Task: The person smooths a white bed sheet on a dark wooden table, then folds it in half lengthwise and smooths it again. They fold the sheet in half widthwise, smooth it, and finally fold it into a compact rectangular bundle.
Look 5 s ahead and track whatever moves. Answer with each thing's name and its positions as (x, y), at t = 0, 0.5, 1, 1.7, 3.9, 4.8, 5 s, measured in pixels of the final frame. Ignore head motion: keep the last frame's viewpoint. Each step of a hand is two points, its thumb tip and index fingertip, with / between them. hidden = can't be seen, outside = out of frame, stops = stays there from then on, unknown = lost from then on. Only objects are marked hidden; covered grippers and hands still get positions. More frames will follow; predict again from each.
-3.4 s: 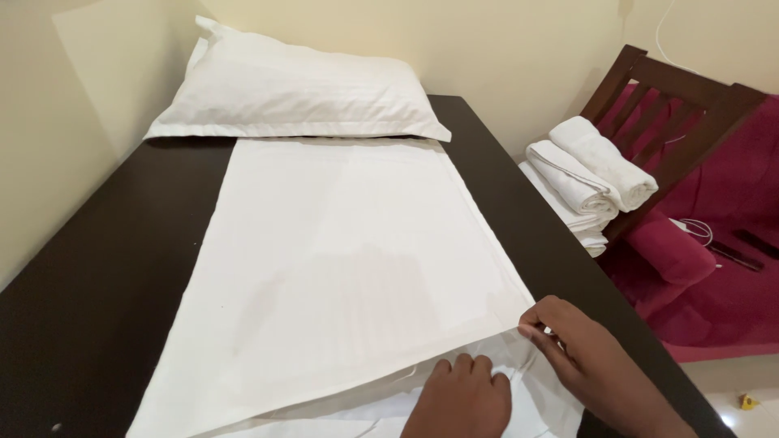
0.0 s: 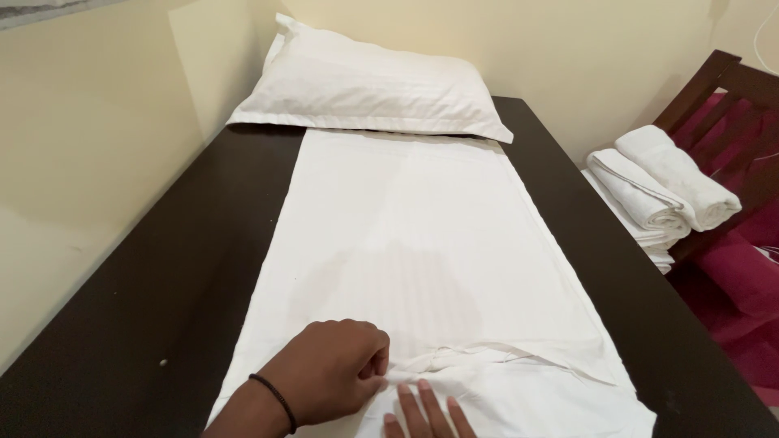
white cloth sheet: (414, 292) (420, 285) (430, 286) (444, 291) (409, 291) (395, 245) (398, 246)
left hand: (382, 386)/(365, 376) (377, 387)/(366, 386) (417, 400)/(399, 338) (459, 400)/(450, 337) (75, 338)/(85, 326) (262, 212)/(251, 222) (275, 204)/(245, 203)

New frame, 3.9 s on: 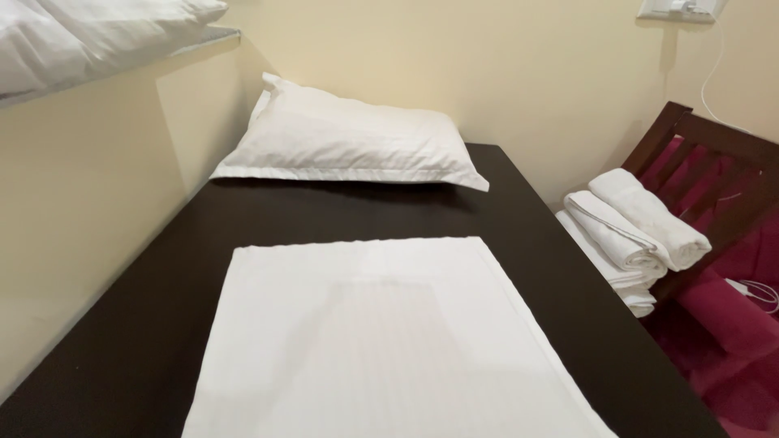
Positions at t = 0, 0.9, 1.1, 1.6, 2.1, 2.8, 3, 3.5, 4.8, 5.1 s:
white cloth sheet: (377, 353) (371, 301) (373, 302) (383, 320) (380, 337) (380, 337) (380, 337) (380, 337) (382, 309) (379, 304)
left hand: (38, 413)/(51, 399) (244, 268)/(233, 278) (256, 260)/(226, 261) (334, 351)/(291, 300) (393, 364)/(374, 312) (306, 373)/(268, 328) (360, 359)/(339, 308) (399, 332)/(371, 289) (348, 266)/(327, 247) (348, 266)/(327, 245)
right hand: (725, 342)/(694, 344) (497, 245)/(502, 248) (494, 249)/(509, 250) (451, 354)/(459, 305) (448, 357)/(456, 310) (495, 332)/(518, 295) (453, 344)/(465, 302) (453, 297)/(478, 270) (467, 248)/(483, 244) (483, 233)/(495, 240)

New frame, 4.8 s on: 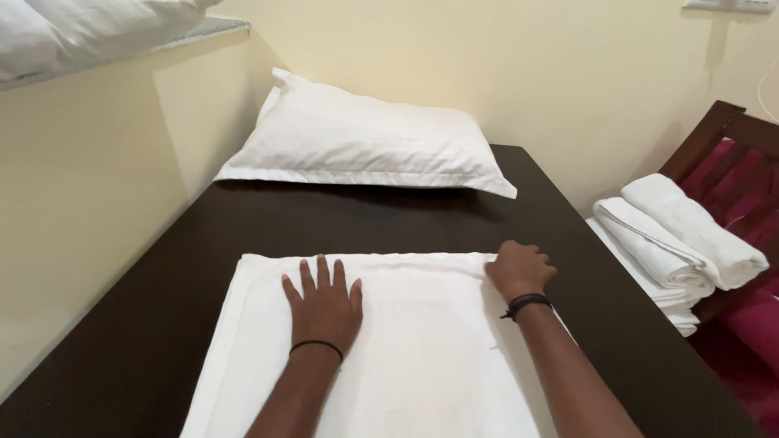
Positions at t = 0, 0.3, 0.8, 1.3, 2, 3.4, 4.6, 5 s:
white cloth sheet: (396, 347) (393, 338) (391, 343) (386, 345) (420, 334) (386, 377) stops
left hand: (356, 285)/(334, 261) (356, 284)/(334, 259) (356, 285)/(334, 259) (350, 283)/(332, 258) (414, 254)/(408, 245) (476, 284)/(463, 264) (286, 290)/(258, 255) (296, 278)/(257, 254)
right hand: (490, 265)/(508, 260) (509, 249)/(523, 258) (521, 246)/(529, 252) (512, 247)/(520, 247) (503, 252)/(506, 249) (475, 283)/(482, 257) (257, 324)/(293, 293) (379, 295)/(400, 264)

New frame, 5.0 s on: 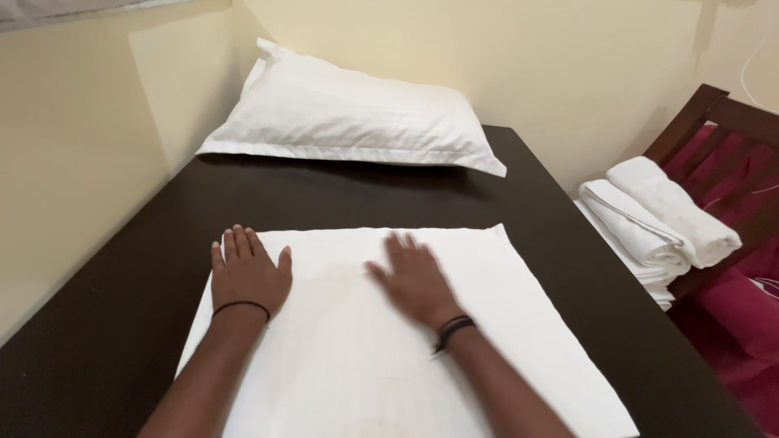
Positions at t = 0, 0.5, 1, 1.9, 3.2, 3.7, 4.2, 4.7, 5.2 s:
left hand: (286, 251)/(245, 227) (297, 243)/(268, 216) (399, 270)/(381, 239) (278, 258)/(256, 227) (433, 307)/(417, 270) (286, 297)/(263, 262) (288, 295)/(266, 262) (293, 292)/(272, 257) (449, 359)/(434, 311)
right hand: (370, 269)/(391, 239) (460, 261)/(479, 235) (462, 260)/(479, 234) (241, 304)/(281, 260) (465, 284)/(486, 254) (453, 288)/(485, 255) (294, 372)/(329, 304) (481, 338)/(499, 296) (482, 335)/(498, 295)

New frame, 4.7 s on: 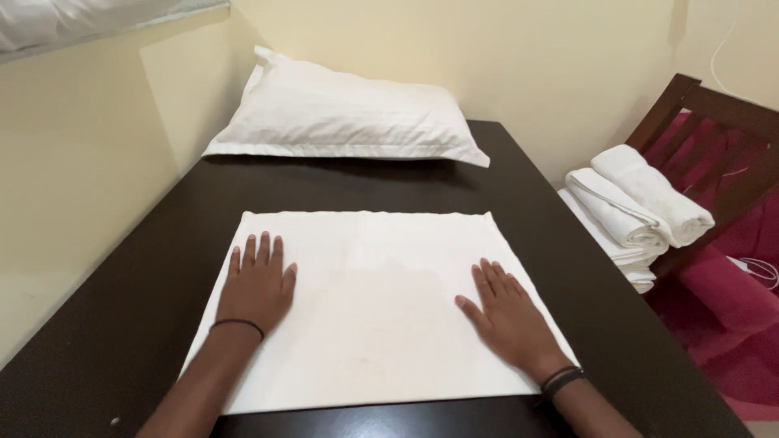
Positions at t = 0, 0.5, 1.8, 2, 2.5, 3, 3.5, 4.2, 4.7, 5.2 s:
white cloth sheet: (375, 307) (375, 307) (375, 307) (375, 307) (370, 312) (399, 288) (379, 322) (368, 325) stops
left hand: (293, 268)/(274, 238) (431, 319)/(418, 280) (280, 308)/(249, 269) (261, 352)/(251, 333) (186, 419)/(185, 396) (96, 199)/(103, 184) (228, 191)/(206, 181) (363, 271)/(346, 239) (290, 252)/(255, 228) (317, 240)/(298, 204)
right hand: (460, 301)/(479, 266) (462, 299)/(478, 266) (496, 322)/(517, 284) (537, 387)/(541, 342) (587, 391)/(574, 362) (775, 93)/(757, 92) (528, 190)/(538, 193) (391, 267)/(411, 237) (451, 250)/(473, 226) (447, 240)/(470, 219)

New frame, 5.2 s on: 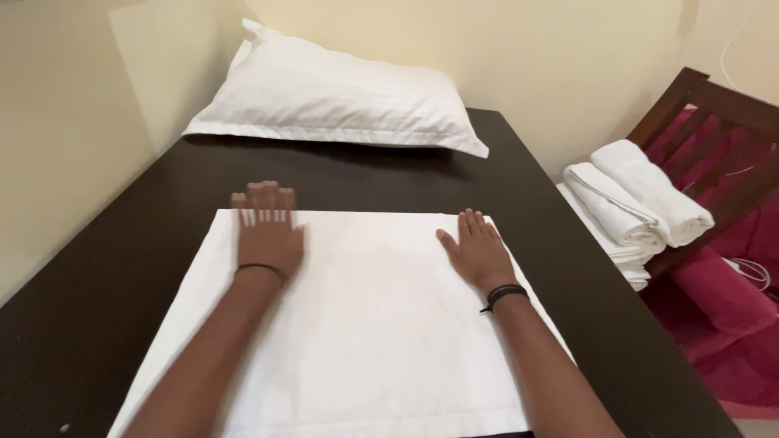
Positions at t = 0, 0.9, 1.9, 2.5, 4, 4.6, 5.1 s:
white cloth sheet: (359, 319) (359, 319) (359, 319) (359, 319) (359, 319) (364, 334) (369, 334)
left hand: (304, 227)/(285, 188) (279, 243)/(257, 214) (277, 244)/(254, 215) (415, 325)/(396, 279) (244, 312)/(203, 281) (161, 372)/(125, 374) (113, 326)/(127, 323)
right hand: (441, 232)/(466, 211) (417, 235)/(451, 209) (450, 261)/(473, 232) (451, 258)/(476, 231) (494, 320)/(540, 291) (559, 372)/(565, 337) (621, 329)/(604, 307)

